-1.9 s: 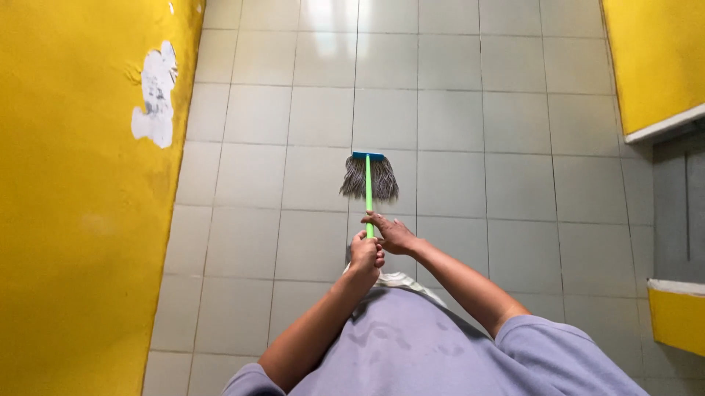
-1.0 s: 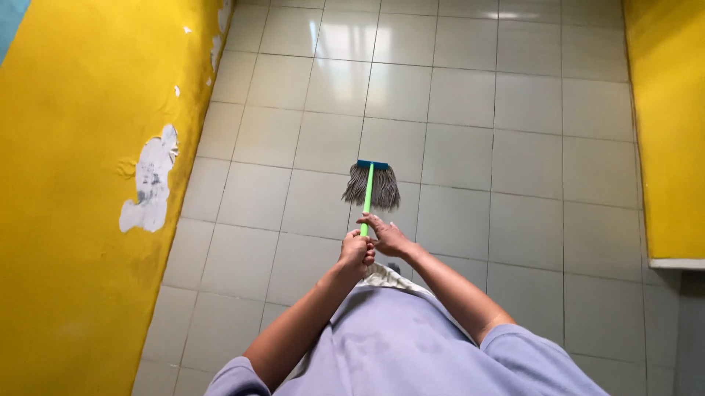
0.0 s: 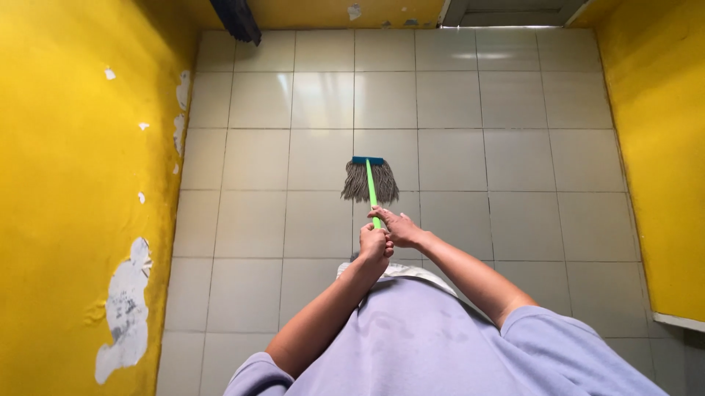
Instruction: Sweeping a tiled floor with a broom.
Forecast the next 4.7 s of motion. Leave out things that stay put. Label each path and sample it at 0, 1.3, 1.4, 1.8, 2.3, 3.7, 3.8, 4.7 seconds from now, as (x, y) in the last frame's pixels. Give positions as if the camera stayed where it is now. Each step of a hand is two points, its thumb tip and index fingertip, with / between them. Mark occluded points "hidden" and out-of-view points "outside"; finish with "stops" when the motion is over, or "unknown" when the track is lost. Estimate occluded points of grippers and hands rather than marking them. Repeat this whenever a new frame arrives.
string mop with green handle and blue head: (370, 179) (384, 11) outside outside outside outside outside outside
left hand: (385, 233)/(379, 224) (390, 60)/(383, 59) (389, 47)/(383, 48) outside outside outside outside outside
right hand: (381, 239)/(370, 212) (387, 62)/(379, 49) (385, 51)/(376, 37) outside outside outside outside outside

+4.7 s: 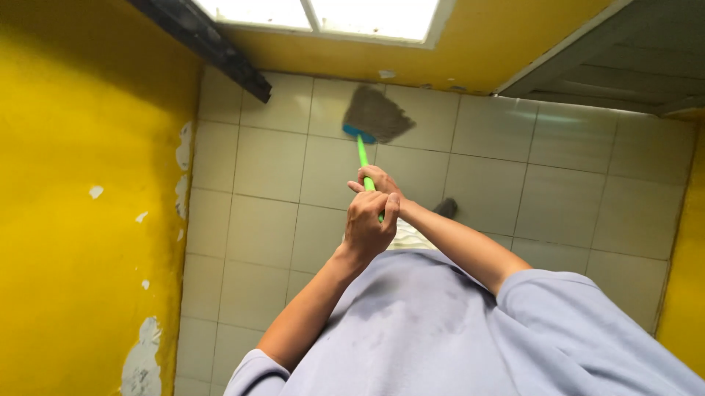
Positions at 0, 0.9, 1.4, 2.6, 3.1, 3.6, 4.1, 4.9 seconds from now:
string mop with green handle and blue head: (362, 131) (553, 227) (615, 281) (367, 357) outside outside outside outside
left hand: (394, 197)/(388, 213) (589, 338)/(554, 333) (572, 335)/(546, 333) outside outside outside outside outside
right hand: (351, 184)/(363, 180) (509, 256)/(516, 263) (530, 278)/(536, 287) (379, 350)/(382, 346) (502, 383)/(508, 390) outside outside outside

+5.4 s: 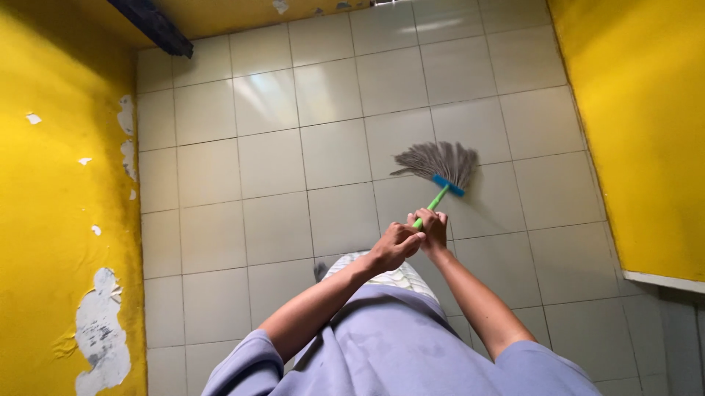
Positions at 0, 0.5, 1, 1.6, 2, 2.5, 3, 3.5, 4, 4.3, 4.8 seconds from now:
string mop with green handle and blue head: (446, 180) (328, 234) (213, 304) (388, 292) (470, 310) (342, 371) outside outside outside outside outside
left hand: (422, 236)/(409, 250) (342, 303)/(337, 311) (264, 352)/(271, 364) (412, 387)/(398, 386) (450, 386)/outside outside outside outside outside outside outside
right hand: (409, 217)/(416, 223) (324, 263)/(332, 258) (256, 328)/(256, 319) (389, 310)/(396, 312) (429, 327)/(437, 332) (332, 376)/(339, 374) outside outside outside outside outside

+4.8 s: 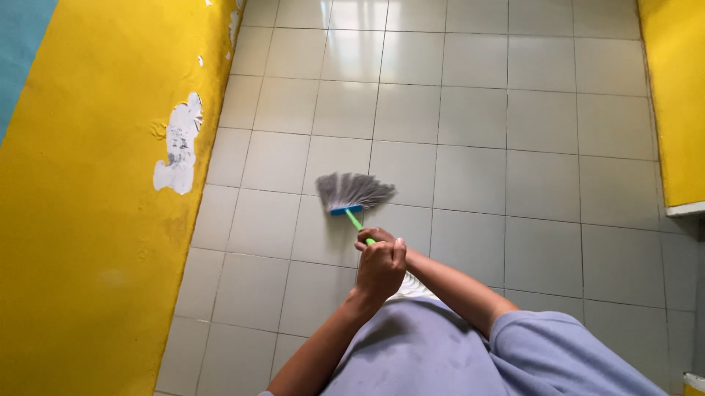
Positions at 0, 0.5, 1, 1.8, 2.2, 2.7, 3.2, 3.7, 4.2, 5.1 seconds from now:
string mop with green handle and blue head: (348, 206) (433, 248) (593, 281) (415, 334) (329, 394) outside outside outside outside outside
left hand: (401, 241)/(401, 264) (497, 269)/(492, 282) (598, 356)/(565, 361) outside outside outside outside outside outside outside
right hand: (356, 244)/(361, 239) (432, 259)/(436, 258) (530, 303)/(536, 312) (393, 352)/(401, 352) outside/(366, 393) outside outside outside outside outside

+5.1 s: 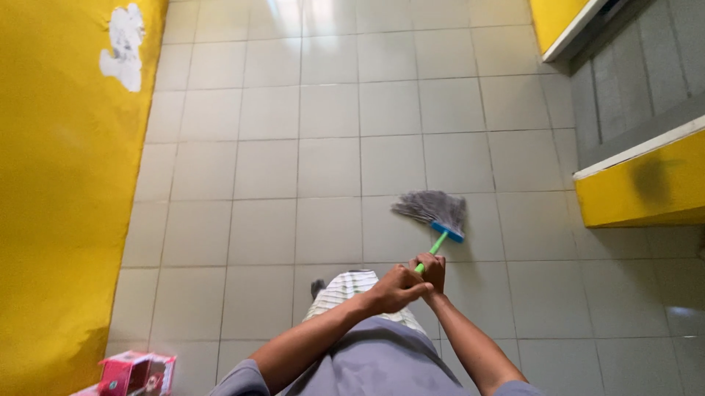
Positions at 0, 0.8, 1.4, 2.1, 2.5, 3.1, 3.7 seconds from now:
string mop with green handle and blue head: (444, 227) (250, 310) (292, 364) outside outside outside outside
left hand: (430, 288)/(417, 295) (292, 365)/(290, 388) outside outside outside outside outside
right hand: (411, 259)/(417, 266) (280, 336)/(290, 336) (329, 347)/(335, 355) (436, 394)/outside outside outside outside

